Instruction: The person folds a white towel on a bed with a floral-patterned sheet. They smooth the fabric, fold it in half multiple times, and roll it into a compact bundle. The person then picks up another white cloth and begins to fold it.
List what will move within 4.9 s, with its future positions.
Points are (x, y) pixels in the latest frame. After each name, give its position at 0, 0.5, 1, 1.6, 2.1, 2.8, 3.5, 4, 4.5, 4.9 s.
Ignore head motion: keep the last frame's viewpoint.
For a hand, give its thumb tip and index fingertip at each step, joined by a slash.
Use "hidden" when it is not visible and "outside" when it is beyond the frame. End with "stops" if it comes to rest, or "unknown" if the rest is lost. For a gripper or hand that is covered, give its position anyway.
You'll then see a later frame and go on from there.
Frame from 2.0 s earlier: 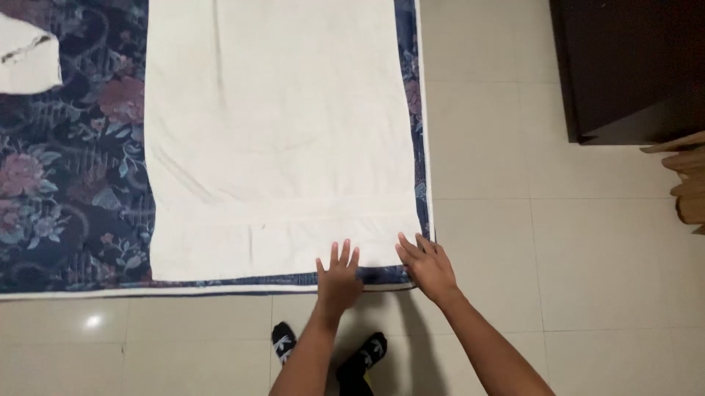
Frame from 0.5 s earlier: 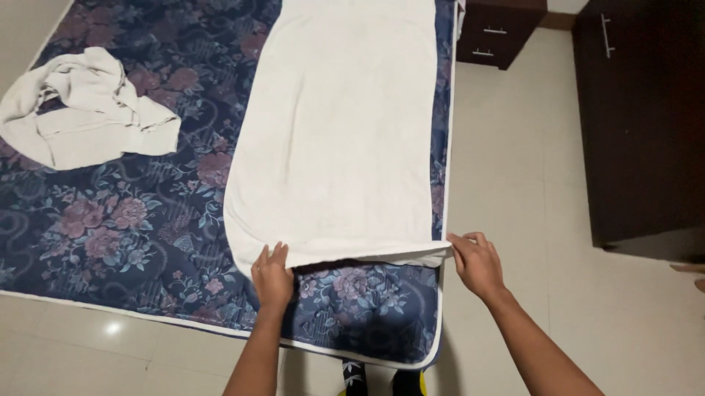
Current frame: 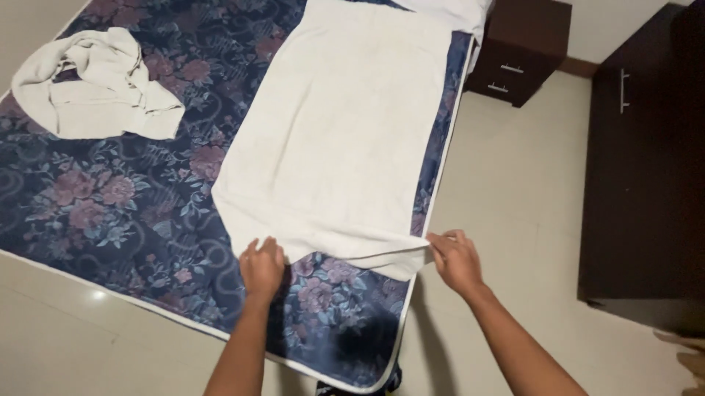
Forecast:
large white towel: (342, 132) (354, 142) (349, 161) (353, 153) (357, 154) (367, 136) (357, 131) (353, 111) (353, 109) (351, 106)
left hand: (279, 249)/(274, 242) (402, 259)/(380, 232) (351, 247)/(351, 235) (274, 258)/(265, 243) (276, 209)/(271, 201) (296, 137)/(290, 135) (292, 64)/(287, 60) (305, 13)/(303, 9) outside (312, 12)/(304, 5)
right hand: (434, 249)/(428, 237) (432, 233)/(426, 220) (428, 235)/(422, 223) (441, 204)/(437, 196) (452, 169)/(449, 162) (464, 94)/(461, 90) (441, 48)/(440, 44) (444, 27)/(443, 22) (438, 26)/(437, 21) (426, 14)/(423, 6)

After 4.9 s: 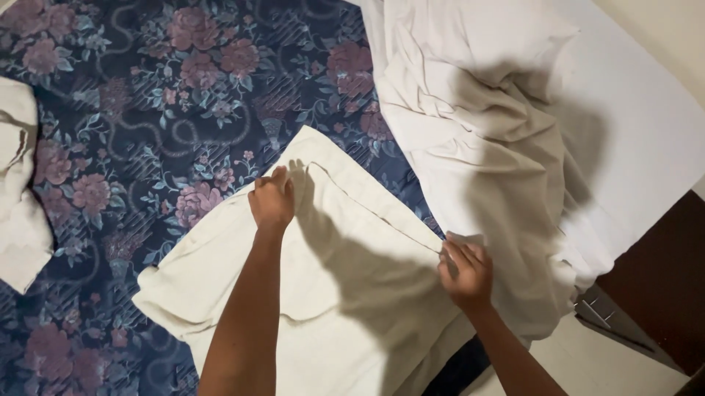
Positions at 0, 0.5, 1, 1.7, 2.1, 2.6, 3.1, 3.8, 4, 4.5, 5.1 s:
large white towel: (314, 286) (325, 289) (325, 289) (325, 289) (325, 289) (325, 289) (325, 289) (325, 289) (325, 289) (301, 290) (285, 303)
left hand: (289, 181)/(284, 167) (280, 259)/(269, 234) (255, 363)/(236, 332) outside outside/(310, 383) (378, 374)/(346, 352) (351, 326)/(320, 309) (327, 260)/(298, 250) (319, 244)/(290, 235) (294, 223)/(271, 212) (293, 220)/(272, 207)
right hand: (444, 259)/(447, 244) (434, 296)/(434, 271) (437, 365)/(434, 336) (472, 390)/(462, 353) (545, 342)/(532, 307) (559, 275)/(541, 245) (482, 224)/(456, 201) (348, 189)/(330, 179) (308, 192)/(296, 183) (282, 202)/(275, 198) (285, 172)/(275, 164)

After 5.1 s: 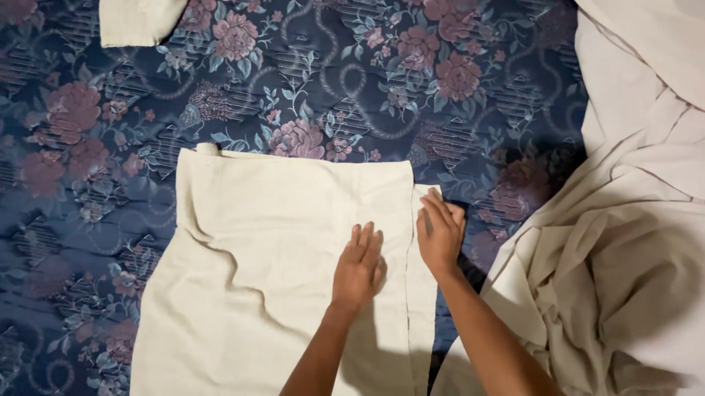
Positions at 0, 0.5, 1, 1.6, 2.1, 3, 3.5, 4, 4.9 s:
large white towel: (292, 280) (275, 278) (280, 279) (282, 277) (273, 276) (285, 265) (293, 289) (341, 347) outside
left hand: (379, 261)/(377, 233) (402, 255)/(389, 240) (407, 259)/(392, 233) (406, 256)/(404, 234) (405, 263)/(405, 242) (407, 284)/(395, 252) (405, 306)/(396, 287) (450, 376)/(436, 346) outside
right hand: (420, 212)/(422, 198) (405, 228)/(392, 219) (412, 235)/(406, 227) (417, 215)/(405, 198) (417, 203)/(410, 193) (426, 248)/(424, 226) (429, 240)/(425, 233) (463, 354)/(459, 335) outside

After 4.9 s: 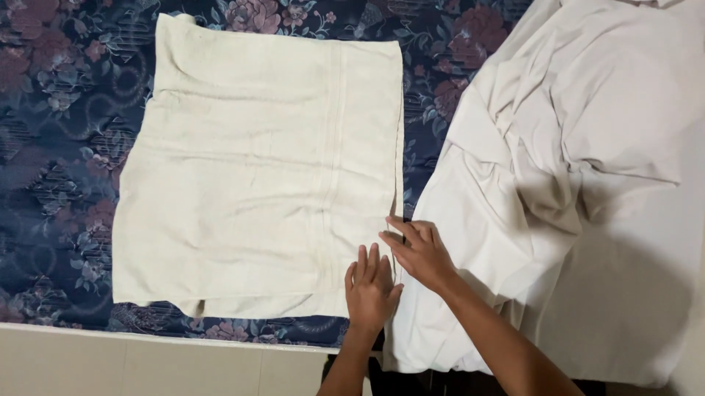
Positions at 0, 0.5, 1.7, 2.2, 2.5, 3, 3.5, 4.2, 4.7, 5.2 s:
large white towel: (264, 176) (252, 229) (232, 255) (196, 261) (196, 261) (196, 261) (196, 261) (237, 237) (260, 226) (260, 226)
left hand: (398, 288)/(385, 259) (380, 326)/(377, 308) (281, 352)/(286, 326) (264, 348)/(271, 320) (261, 348)/(270, 319) (268, 365)/(276, 330) (131, 345)/(116, 318) (113, 332)/(118, 300) stops
right hand: (396, 251)/(382, 234) (386, 316)/(378, 308) (312, 344)/(329, 316) (294, 341)/(311, 315) (292, 340)/(309, 314) (281, 349)/(291, 322) (201, 344)/(203, 315) (200, 329)/(197, 301) (202, 329)/(206, 297) (202, 328)/(204, 296)

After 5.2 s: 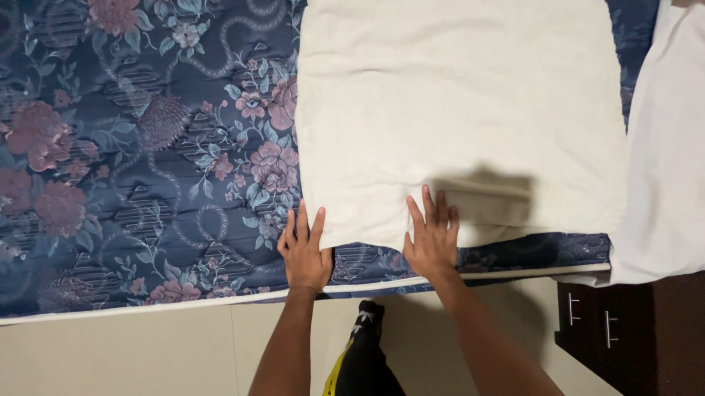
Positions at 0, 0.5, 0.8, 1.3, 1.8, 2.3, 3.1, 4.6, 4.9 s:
large white towel: (460, 105) (460, 105) (460, 105) (460, 105) (451, 114) (446, 111) (450, 107) (397, 113) (397, 113)
left hand: (325, 245)/(323, 210) (325, 246)/(322, 210) (324, 245)/(322, 211) (331, 248)/(319, 213) (302, 253)/(299, 215) (292, 250)/(286, 213) (298, 272)/(288, 231) (78, 80)/(87, 37) (145, 55)/(162, 21)
right hand: (408, 234)/(410, 196) (406, 236)/(409, 199) (405, 237)/(409, 199) (406, 236)/(407, 197) (408, 229)/(404, 199) (401, 229)/(400, 201) (404, 232)/(413, 201) (250, 174)/(274, 137) (228, 161)/(253, 130)

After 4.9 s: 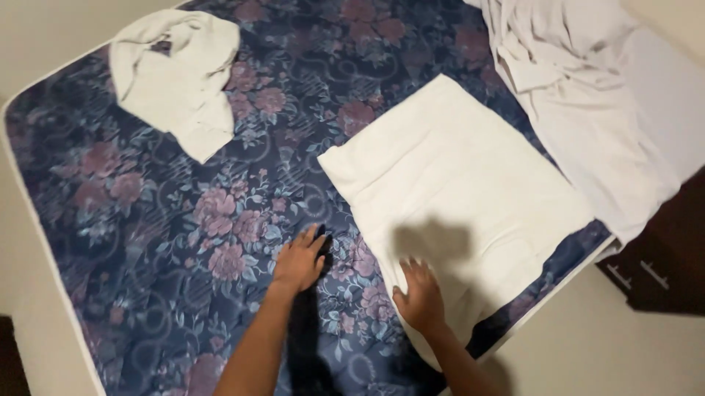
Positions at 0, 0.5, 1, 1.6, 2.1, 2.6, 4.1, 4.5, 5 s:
large white towel: (454, 209) (454, 209) (444, 214) (419, 229) (379, 232) stops
left hand: (321, 257)/(320, 234) (334, 221)/(348, 196) (331, 207)/(343, 189) (279, 233)/(289, 216) (234, 271)/(236, 251) (305, 322)/(306, 295) outside/(393, 370) outside/(395, 373) outside/(398, 367)
right hand: (397, 289)/(403, 261) (378, 302)/(395, 274) (380, 305)/(390, 278) (372, 332)/(371, 299) (315, 356)/(319, 323) (389, 357)/(382, 320) (458, 322)/(455, 291) (455, 319)/(456, 290) (455, 316)/(456, 286)

